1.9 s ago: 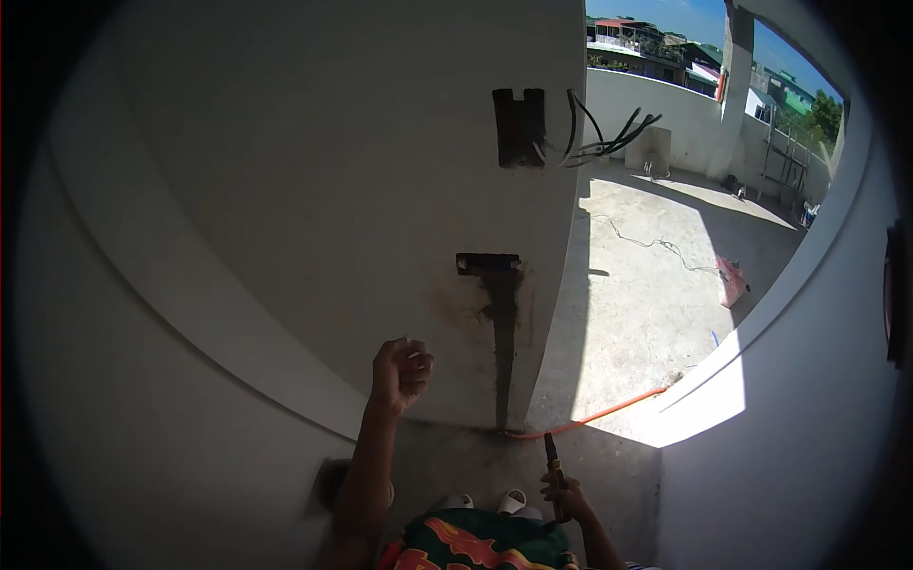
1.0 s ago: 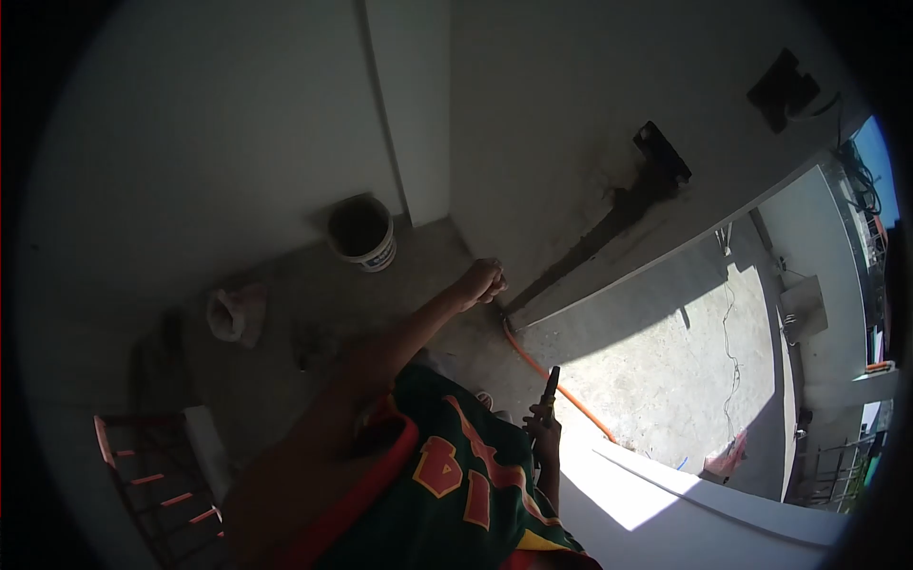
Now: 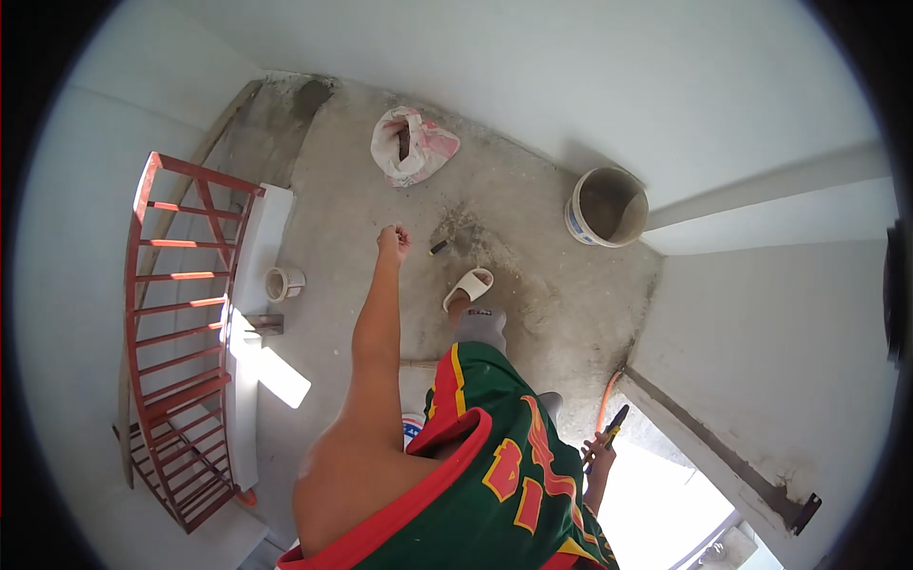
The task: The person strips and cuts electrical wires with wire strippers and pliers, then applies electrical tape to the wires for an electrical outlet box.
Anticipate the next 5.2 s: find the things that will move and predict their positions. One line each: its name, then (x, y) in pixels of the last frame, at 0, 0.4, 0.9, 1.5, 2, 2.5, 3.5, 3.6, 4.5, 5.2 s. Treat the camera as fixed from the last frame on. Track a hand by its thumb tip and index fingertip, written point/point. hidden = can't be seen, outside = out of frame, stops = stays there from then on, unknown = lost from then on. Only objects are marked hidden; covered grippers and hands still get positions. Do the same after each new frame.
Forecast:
yellow and black pliers: (608, 433) (564, 372) (536, 455) (540, 494) (541, 514) hidden hidden hidden (400, 504) (418, 515)
left hand: (394, 222)/(397, 223) (374, 149)/(370, 159) (564, 298)/(563, 298) unknown
right hand: (593, 444)/(596, 434) (549, 393)/(554, 381) (517, 448)/(521, 445) (487, 473)/(487, 470) (532, 506)/(529, 503) (526, 501)/(522, 498) (440, 415)/(435, 405) (410, 379)/(403, 368) (397, 498)/(388, 497) (434, 491)/(431, 489)

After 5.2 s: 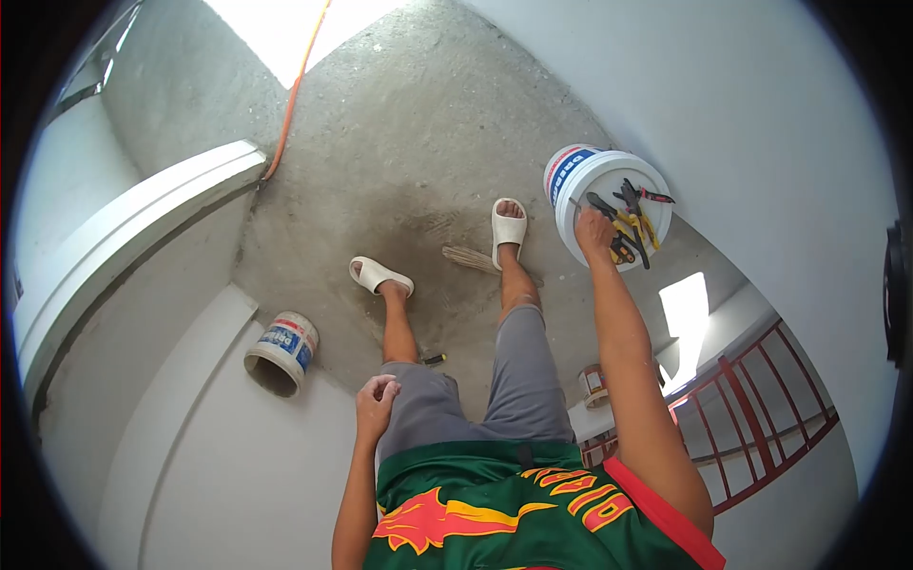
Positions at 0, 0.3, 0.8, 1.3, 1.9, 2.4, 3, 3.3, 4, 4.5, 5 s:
long screwdriver with black and orange handle: (593, 201) (594, 196) (549, 250) (117, 520) hidden hidden hidden hidden hidden hidden hidden
left hand: (393, 383)/(395, 380) (403, 393)/(405, 388) (387, 388)/(366, 359) unknown
right hand: (583, 215)/(585, 215) (591, 219)/(594, 221) (513, 300)/(508, 296) unknown

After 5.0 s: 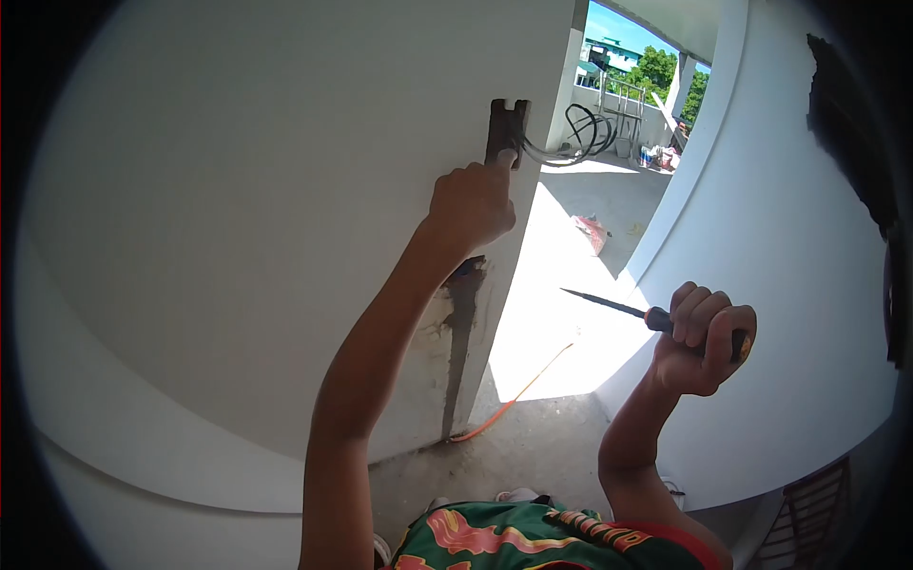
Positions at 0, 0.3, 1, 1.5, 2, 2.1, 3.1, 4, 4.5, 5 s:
long screwdriver with black and orange handle: (655, 319) (702, 338) (685, 355) (660, 358) (660, 364) (658, 365) (636, 395) (618, 390) (610, 395) (619, 386)
left hand: (492, 200)/(500, 164) (550, 181)/(534, 172) (547, 182)/(528, 165) (551, 182)/(528, 171) (549, 175)/(528, 171) (548, 175)/(526, 171) (544, 189)/(522, 165) (545, 183)/(523, 173) (559, 186)/(538, 170) (544, 192)/(527, 174)
right hand: (723, 319)/(717, 333) (726, 322)/(723, 331) (688, 336)/(689, 345) (660, 339)/(663, 346) (661, 344)/(664, 352) (657, 344)/(661, 353) (621, 389)/(626, 397) (604, 384)/(608, 383) (595, 393)/(600, 393) (606, 382)/(608, 381)

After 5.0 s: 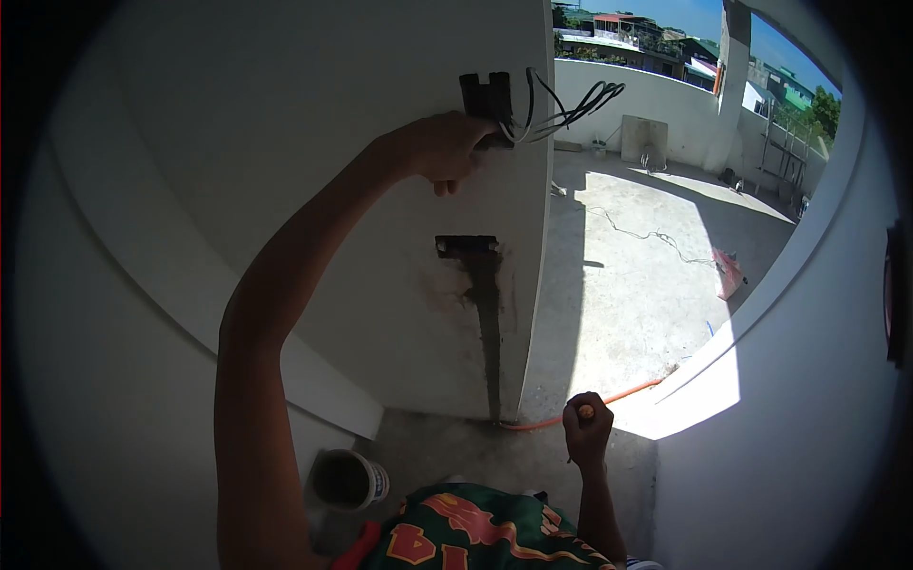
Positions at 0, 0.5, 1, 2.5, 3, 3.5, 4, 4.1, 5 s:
long screwdriver with black and orange handle: (582, 420) (575, 423) (574, 363) (584, 395) (409, 364) (364, 404) (367, 391) (369, 391) (358, 396)
left hand: (478, 162)/(474, 146) (465, 156)/(475, 133) (483, 155)/(498, 129) (464, 183)/(474, 143) (418, 316)/(439, 337) (375, 398)/(375, 407) (376, 387)/(378, 396) (378, 387)/(379, 397) unknown
right hand: (569, 407)/(571, 407) (561, 418)/(565, 411) (590, 392)/(639, 363) (578, 424)/(592, 398) (403, 400)/(416, 379) (477, 184)/(488, 130) (473, 188)/(492, 152) (488, 185)/(495, 143) unknown

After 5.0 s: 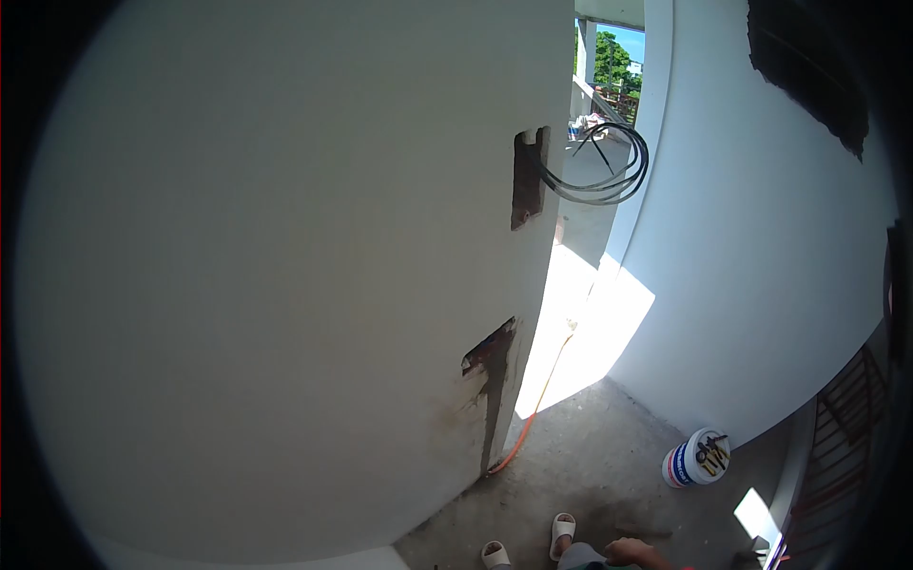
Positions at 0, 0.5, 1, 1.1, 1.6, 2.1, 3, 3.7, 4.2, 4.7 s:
long screwdriver with black and orange handle: (438, 558) (429, 564) outside (412, 566) (424, 560) hidden hidden (537, 524) (646, 449) (640, 458)

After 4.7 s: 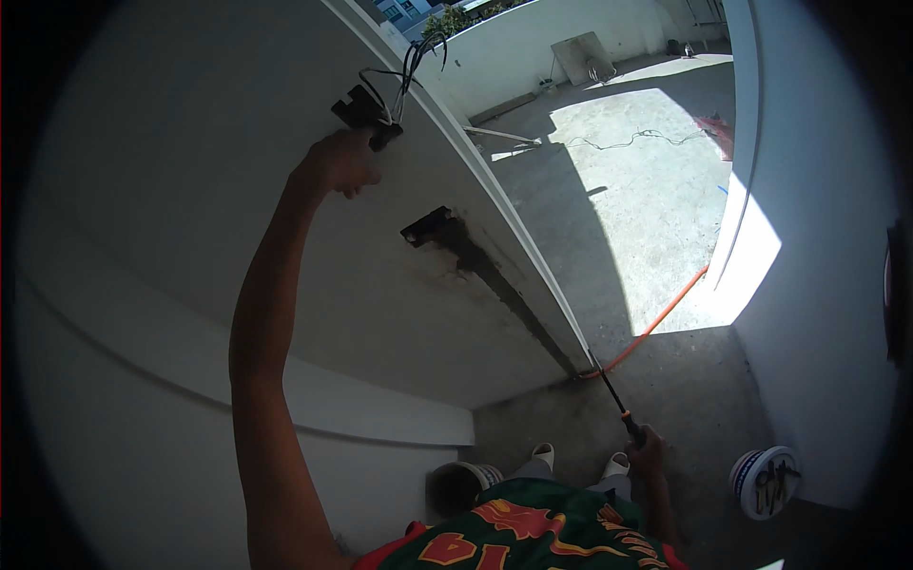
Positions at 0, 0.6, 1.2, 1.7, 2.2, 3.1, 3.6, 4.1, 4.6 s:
long screwdriver with black and orange handle: (626, 416) (636, 417) (645, 425) (644, 428) (654, 429) stops
left hand: (370, 169)/(367, 147) (385, 153)/(374, 145) (387, 150)/(378, 147) (396, 150)/(388, 143) (347, 107)/(335, 105) (347, 98)/(346, 115) (363, 150)/(361, 134) (383, 169)/(377, 143) (389, 149)/(389, 142)
right hand: (632, 442)/(637, 437) (642, 444)/(649, 438) (650, 450)/(656, 445) (649, 455)/(656, 449) (659, 457)/(665, 452) stops

